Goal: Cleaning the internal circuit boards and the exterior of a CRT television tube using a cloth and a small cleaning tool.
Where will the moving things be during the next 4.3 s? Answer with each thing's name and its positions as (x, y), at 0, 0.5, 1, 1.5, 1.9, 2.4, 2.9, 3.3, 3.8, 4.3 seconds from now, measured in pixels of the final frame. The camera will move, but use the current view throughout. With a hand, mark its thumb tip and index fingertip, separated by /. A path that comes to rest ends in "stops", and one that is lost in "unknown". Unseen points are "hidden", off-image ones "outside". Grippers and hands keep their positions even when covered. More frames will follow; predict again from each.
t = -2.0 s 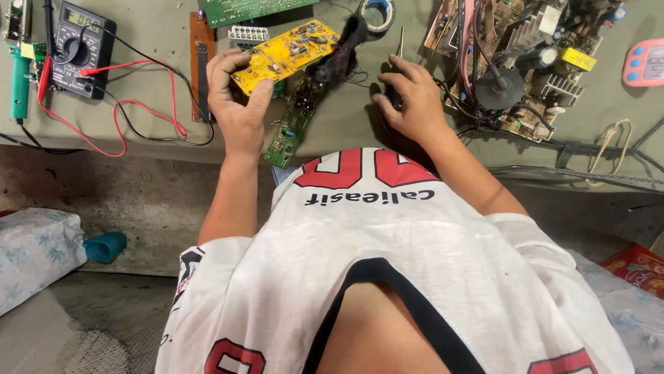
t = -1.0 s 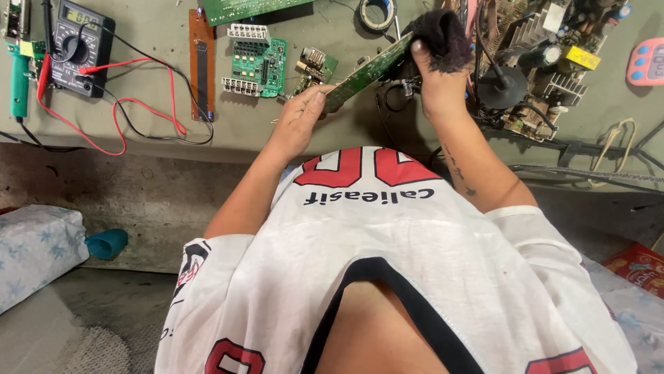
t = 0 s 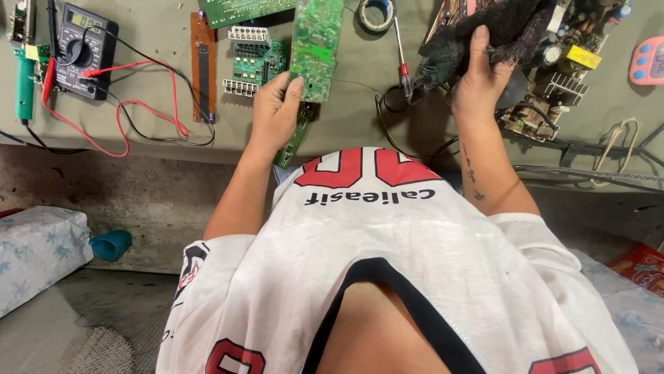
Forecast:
yellow circuit board with green underside: (315, 46) (329, 37) (297, 28) (264, 19) (236, 12) stops
dark cleaning cloth: (486, 37) (483, 41) (487, 41) (484, 40) (476, 39) (476, 42) (485, 39) (480, 38) (393, 71) (355, 114)
long narrow circuit board: (294, 137) (294, 137) (294, 137) (294, 137) (294, 137) (294, 137) (288, 97) (310, 98) (334, 89) (344, 83)
left hand: (300, 81)/(291, 103) (304, 65)/(311, 52) outside/(208, 23) unknown
right hand: (483, 34)/(506, 16) (480, 37)/(515, 20) (479, 36)/(516, 18) (477, 36)/(514, 22) (465, 38)/(488, 33) (464, 40)/(488, 59) (467, 36)/(502, 33) (459, 46)/(490, 30) (387, 79)/(388, 47) (377, 113)/(355, 96)

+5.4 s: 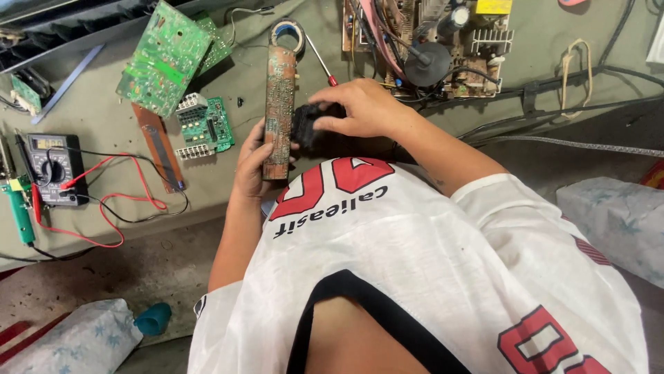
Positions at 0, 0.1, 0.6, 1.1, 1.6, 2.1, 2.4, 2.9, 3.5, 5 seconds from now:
dark cleaning cloth: (309, 123) (301, 133) stops
long narrow circuit board: (279, 112) (282, 117) (268, 115) (247, 124) (233, 118) (248, 113) (254, 113) (254, 112) (255, 112) (262, 105)
screwdriver with red and clear handle: (328, 72) (328, 72) (328, 72) (324, 72) (332, 64) (311, 114) (311, 110) (316, 105) (317, 118) (315, 117)
left hand: (271, 146)/(272, 117) (269, 147)/(274, 117) (251, 140)/(253, 117) (202, 165)/(230, 113) (241, 150)/(213, 109) (240, 126)/(233, 104) (253, 129)/(241, 109) (252, 126)/(241, 110) (252, 127)/(243, 111) (260, 126)/(245, 112)
right hand: (317, 120)/(310, 96) (317, 104)/(308, 82) (324, 95)/(318, 74) (325, 90)/(318, 92) (320, 87)/(319, 70) (310, 119)/(302, 124) (311, 111)/(299, 102) (316, 106)/(305, 106) (316, 116)/(305, 118) (307, 121)/(303, 125)

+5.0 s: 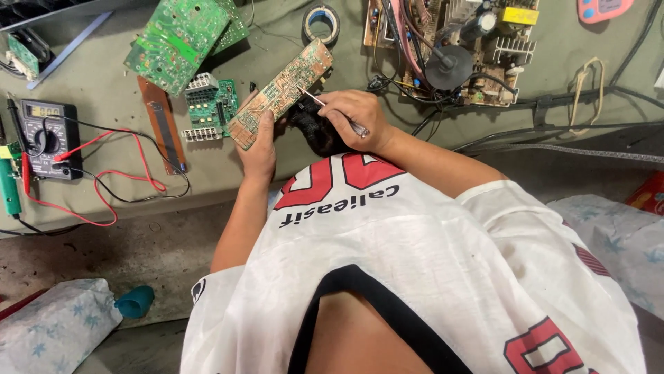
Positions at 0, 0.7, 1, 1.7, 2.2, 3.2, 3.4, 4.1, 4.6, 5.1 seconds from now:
screwdriver with red and clear handle: (334, 111) (328, 122) (327, 123) (324, 125) (333, 112) (338, 111) (336, 113) (329, 107) (310, 119) (306, 125)
right hand: (326, 115)/(321, 118) (322, 123)/(316, 126) (321, 125)/(315, 129) (320, 125)/(314, 129) (329, 112)/(321, 118) (334, 116)/(328, 119) (334, 119)/(330, 122) (326, 113)/(322, 117) (306, 124)/(307, 130) (300, 128)/(302, 135)

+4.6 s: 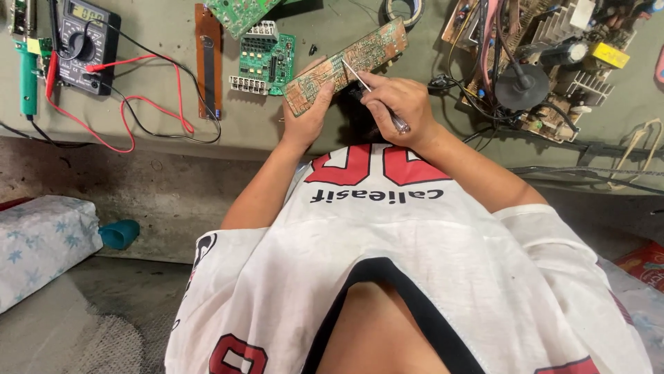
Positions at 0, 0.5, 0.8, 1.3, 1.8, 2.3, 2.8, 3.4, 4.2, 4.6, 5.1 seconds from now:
screwdriver with red and clear handle: (375, 95) (369, 99) (368, 97) (379, 97) (388, 96) (384, 97) (380, 101) (382, 97) (388, 95) (383, 103) (384, 107)
left hand: (332, 82)/(325, 59) (331, 81)/(326, 59) (334, 80)/(327, 57) (335, 84)/(330, 69) (336, 81)/(331, 66) (332, 91)/(325, 82) (338, 82)/(333, 75) stops

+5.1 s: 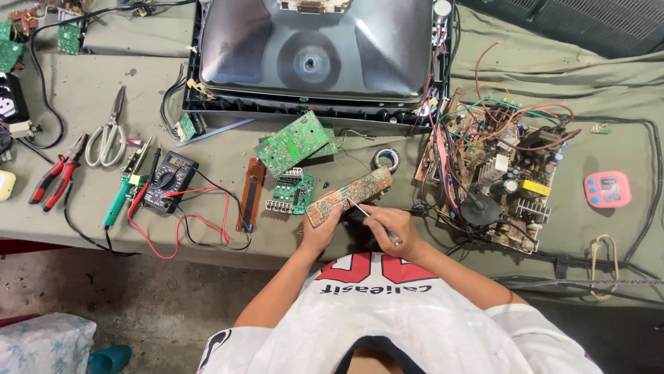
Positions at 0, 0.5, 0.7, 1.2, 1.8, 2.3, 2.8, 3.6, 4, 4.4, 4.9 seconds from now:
screwdriver with red and clear handle: (376, 221) (374, 219) (376, 215) (374, 217) (377, 219) (377, 218) (376, 220) (374, 220) (380, 220) (388, 215) (386, 217)

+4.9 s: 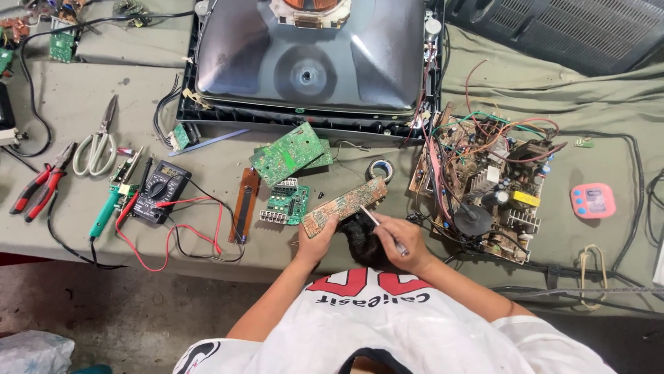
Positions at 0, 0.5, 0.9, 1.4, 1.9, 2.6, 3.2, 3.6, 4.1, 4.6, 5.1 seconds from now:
right hand: (378, 228)/(375, 235) (376, 232)/(373, 238) (382, 228)/(378, 234) (379, 232)/(377, 237) (379, 232)/(376, 237) (372, 234)/(373, 230) (370, 233)/(371, 230) (374, 231)/(374, 229) (378, 237)/(375, 232) (374, 240)/(374, 236) (370, 240)/(370, 237)

